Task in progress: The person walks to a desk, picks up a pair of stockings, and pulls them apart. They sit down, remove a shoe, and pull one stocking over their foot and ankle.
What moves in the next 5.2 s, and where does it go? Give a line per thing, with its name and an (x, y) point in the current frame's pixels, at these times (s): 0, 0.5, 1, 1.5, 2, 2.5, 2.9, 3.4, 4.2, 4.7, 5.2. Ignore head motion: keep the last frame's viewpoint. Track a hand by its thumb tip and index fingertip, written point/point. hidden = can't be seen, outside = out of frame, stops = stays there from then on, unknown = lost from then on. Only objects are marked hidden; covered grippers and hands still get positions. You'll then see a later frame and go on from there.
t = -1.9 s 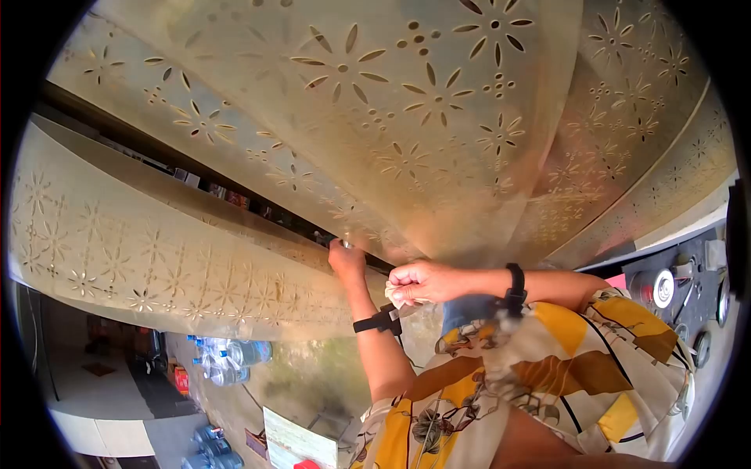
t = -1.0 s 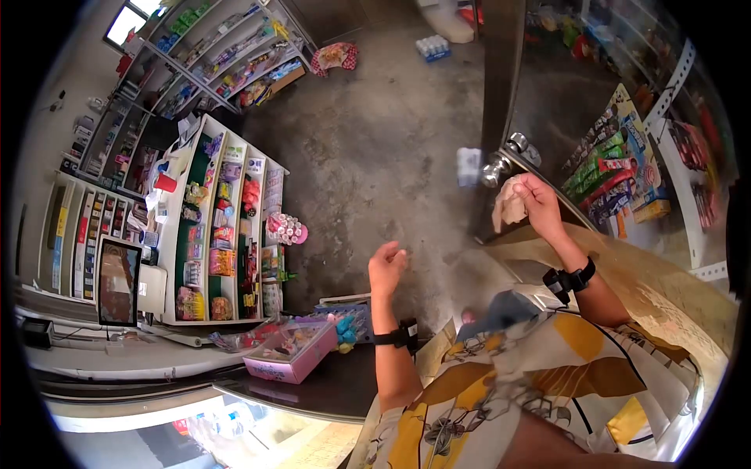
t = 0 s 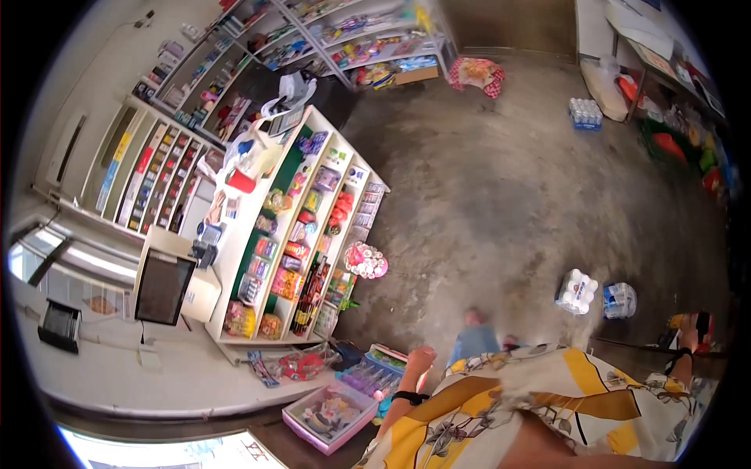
crumpled pair of beige stockings: hidden hidden hidden (453, 81) (373, 58) (335, 49) (308, 52) (279, 68) (238, 101) (228, 122) (217, 136)
left hand: (435, 354)/(433, 351) (427, 214)/(426, 210) (414, 144)/(413, 144) (402, 92)/(401, 90) (370, 63)/(371, 62) (330, 63)/(331, 62) (299, 64)/(299, 63) (269, 75)/(269, 77) (233, 110)/(231, 114) (227, 126)/(227, 128) (223, 141)/(223, 143)
right hand: (687, 328)/(688, 330) (631, 307)/(632, 310) (530, 193)/(531, 197) (451, 76)/(451, 76) (371, 52)/(374, 52) (336, 37)/(338, 39) (313, 46)/(313, 46) (281, 64)/(281, 66) (237, 94)/(237, 97) (227, 120)/(227, 122) (213, 141)/(215, 140)

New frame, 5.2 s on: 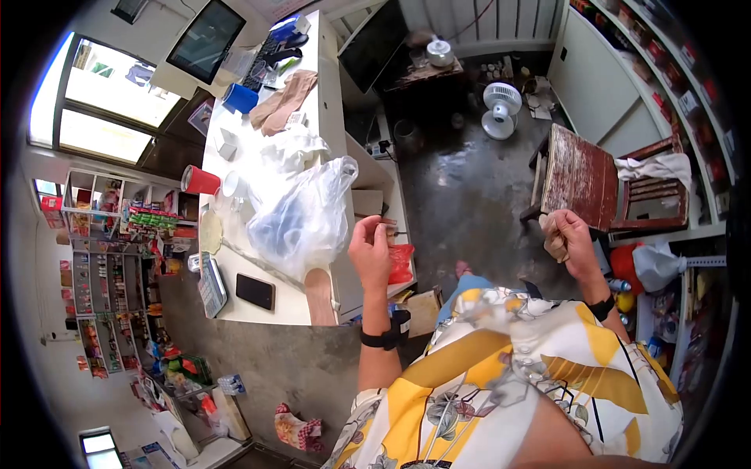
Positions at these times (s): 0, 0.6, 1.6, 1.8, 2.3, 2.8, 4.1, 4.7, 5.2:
crumpled pair of beige stockings: (555, 244) (456, 101) (353, 59) (346, 59) (334, 61) (328, 52) hidden hidden hidden
single sheer tan stocking: (319, 295) (319, 295) (319, 295) (319, 295) (316, 305) (261, 243) (292, 105) (297, 101) (313, 57)
left hand: (383, 224)/(381, 218) (358, 126)/(357, 124) (298, 85)/(294, 85) (267, 108)/(263, 109) (312, 270)/(312, 277) (218, 219)/(211, 223) (270, 116)/(267, 121) (270, 113)/(270, 117) (286, 59)/(281, 61)
right hand: (559, 214)/(551, 222) (442, 85)/(442, 94) (336, 39)/(337, 45) (323, 48)/(325, 53) (310, 55)/(313, 59) (306, 52)/(308, 57) (302, 67)/(306, 67) (304, 64)/(305, 64) (310, 39)/(307, 43)

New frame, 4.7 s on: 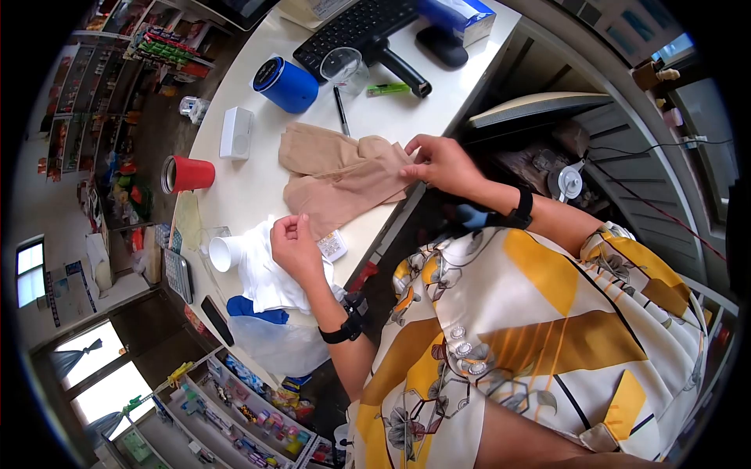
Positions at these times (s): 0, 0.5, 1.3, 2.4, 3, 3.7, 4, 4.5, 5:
flat folded pair of beige stockings: (345, 188) (345, 188) (345, 188) (345, 188) (343, 186) (278, 288) (299, 295) hidden hidden
single sheer tan stocking: (354, 193) (420, 218) (475, 197) (450, 230) (478, 206) (462, 196) (449, 194) (357, 182) (324, 159)
left hand: (302, 218)/(298, 223) (368, 232)/(357, 222) (297, 211)/(287, 213) (387, 232)/(381, 206) (290, 192)/(281, 195) (216, 294)/(214, 282) (255, 291)/(259, 282) (326, 232)/(311, 224) (315, 246)/(299, 239)
right hand: (407, 170)/(411, 154) (437, 240)/(431, 218) (488, 204)/(491, 197) (475, 245)/(479, 237) (499, 223)/(501, 217) (480, 212)/(482, 205) (465, 213)/(466, 206) (337, 193)/(338, 191) (284, 141)/(286, 134)

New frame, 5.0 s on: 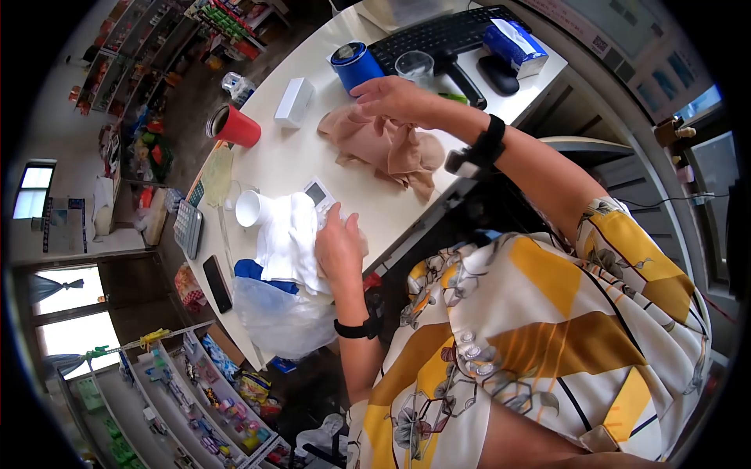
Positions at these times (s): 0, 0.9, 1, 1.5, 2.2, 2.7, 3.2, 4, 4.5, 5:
flat folded pair of beige stockings: hidden (494, 249) (500, 254) (554, 296) (563, 377) hidden hidden hidden (552, 370) (513, 386)
left hand: (353, 216)/(338, 208) (487, 228)/(488, 201) (484, 217)/(484, 195) (514, 248)/(508, 237) (449, 379)/(445, 376) (436, 405)/(433, 404) (437, 416)/(436, 417) (465, 425)/(465, 424) (483, 397)/(483, 390) (508, 389)/(509, 380)
right hand: (360, 107)/(359, 105) (507, 272)/(507, 264) (523, 288)/(524, 284) (582, 321)/(579, 322) (546, 391)/(544, 387) (533, 414)/(532, 413) (544, 417)/(543, 417) (566, 394)/(564, 395) (562, 371)/(558, 362) (540, 373)/(524, 369)

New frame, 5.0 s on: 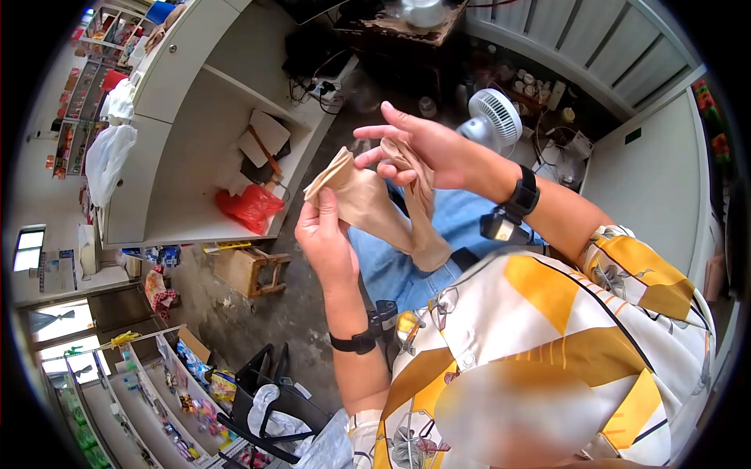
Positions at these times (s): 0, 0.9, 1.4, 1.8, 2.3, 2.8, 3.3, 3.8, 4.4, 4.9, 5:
crumpled pair of beige stockings: (417, 199) (439, 208) (448, 178) (439, 179) (438, 165) (503, 132) (501, 121) (545, 122) hidden hidden hidden
flat folded pair of beige stockings: (366, 202) (380, 189) (387, 193) (383, 189) (429, 200) (415, 209) (412, 195) (384, 185) (378, 187) (369, 177) (362, 168)
left hand: (320, 190)/(329, 176) (346, 180)/(357, 171) (354, 181)/(368, 174) (354, 182)/(367, 174) (427, 183)/(426, 164) (414, 197)/(414, 184) (407, 180)/(403, 167) (366, 174)/(360, 163) (354, 179)/(346, 185) (346, 165)/(340, 172) (334, 158)/(328, 165)
right hand: (382, 114)/(358, 138) (458, 135)/(450, 143) (465, 142)/(464, 144) (446, 137)/(428, 133) (448, 137)/(431, 129) (538, 103)/(527, 93) (534, 76)/(519, 71) (549, 107)/(542, 106) (528, 181)/(523, 176) (512, 177)/(516, 179) (508, 172)/(515, 177)

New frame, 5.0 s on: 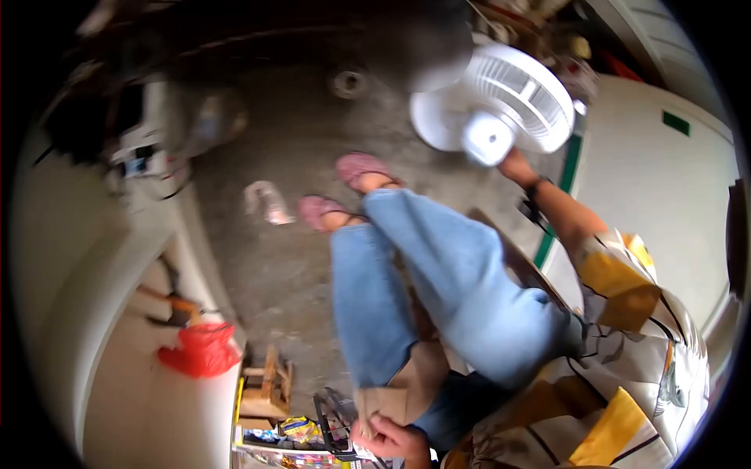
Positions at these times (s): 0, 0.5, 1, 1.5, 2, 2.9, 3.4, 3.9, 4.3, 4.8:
crumpled pair of beige stockings: hidden (602, 246) (542, 460) (520, 444) (541, 429) (565, 412) (545, 354) (551, 325) (557, 327) (507, 358)
flat folded pair of beige stockings: (405, 387) (472, 439) (518, 443) (496, 443) (515, 447) (501, 433) (486, 405) (497, 375) (499, 374) (468, 404)
left hand: (371, 417)/(364, 417) (455, 449)/(456, 457) outside/(524, 435) (488, 452)/(494, 444) (521, 450)/(520, 438) (517, 425)/(514, 417) (496, 394)/(492, 386) (523, 365)/(504, 355) (515, 363)/(510, 358) (460, 407)/(457, 404)
right hand: (498, 157)/(502, 153) (607, 243)/(604, 238) (565, 453)/(562, 460) (554, 432)/(553, 437) (540, 438)/(536, 428) (606, 416)/(596, 413) (584, 315)/(578, 314) (584, 287)/(577, 283) (590, 296)/(584, 290) (583, 352)/(577, 325)

